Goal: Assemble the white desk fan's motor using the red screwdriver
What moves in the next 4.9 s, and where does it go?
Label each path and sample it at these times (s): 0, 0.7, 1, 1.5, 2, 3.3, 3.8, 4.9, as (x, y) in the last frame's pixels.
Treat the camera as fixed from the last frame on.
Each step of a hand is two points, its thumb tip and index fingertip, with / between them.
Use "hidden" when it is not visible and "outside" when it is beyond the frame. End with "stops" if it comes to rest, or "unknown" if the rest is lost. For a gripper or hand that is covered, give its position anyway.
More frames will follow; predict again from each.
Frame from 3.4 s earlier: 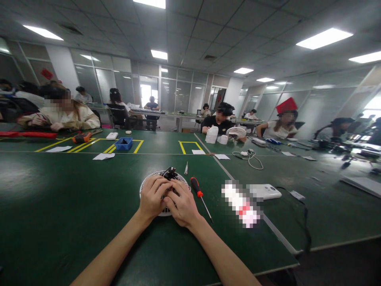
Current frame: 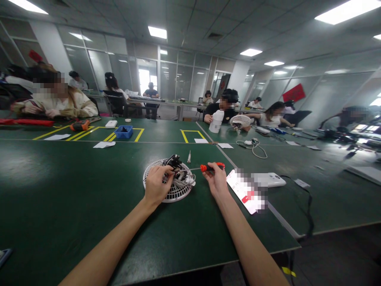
left hand: (171, 172)/(172, 170) (172, 172)/(173, 162) (172, 172)/(173, 163) (171, 173)/(173, 165) (172, 172)/(175, 165) (178, 173)/(170, 155) (173, 169)/(166, 150) (174, 171)/(165, 156)

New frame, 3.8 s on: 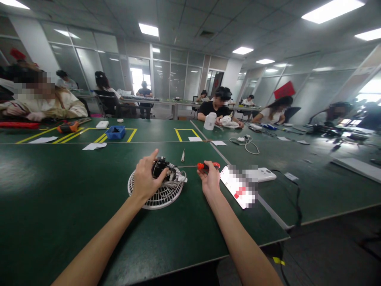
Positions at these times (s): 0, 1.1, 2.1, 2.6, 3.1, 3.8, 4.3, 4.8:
left hand: (165, 168)/(157, 149) (166, 170)/(157, 155) (166, 169)/(156, 156) (166, 169)/(162, 153) (166, 169)/(162, 153) (166, 169)/(162, 157) stops

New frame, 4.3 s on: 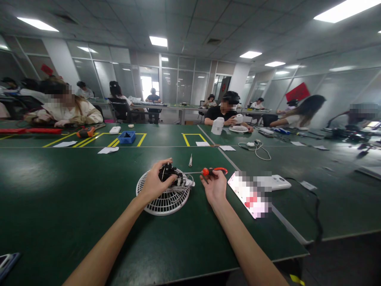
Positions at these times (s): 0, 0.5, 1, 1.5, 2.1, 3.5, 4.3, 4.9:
left hand: (174, 174)/(172, 162) (173, 173)/(171, 162) (175, 174)/(171, 162) (175, 174)/(170, 161) (175, 174)/(170, 161) (174, 174)/(168, 162) (170, 171)/(168, 162) (172, 172)/(161, 154)
right hand: (212, 168)/(213, 171) (211, 167)/(211, 170) (207, 166)/(209, 172) (209, 167)/(209, 171) (206, 168)/(208, 172) (206, 170)/(208, 168) (205, 164)/(209, 172) (203, 164)/(206, 173)

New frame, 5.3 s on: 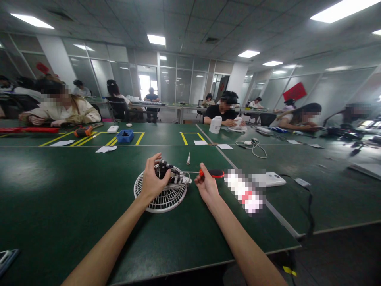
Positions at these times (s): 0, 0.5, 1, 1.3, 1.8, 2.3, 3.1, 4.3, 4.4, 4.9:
right hand: (199, 162)/(202, 171) (199, 160)/(201, 172) (199, 161)/(202, 172) (199, 161)/(203, 168) (199, 163)/(203, 166) (199, 163)/(203, 168) (199, 164)/(202, 167) (199, 166)/(203, 165) stops

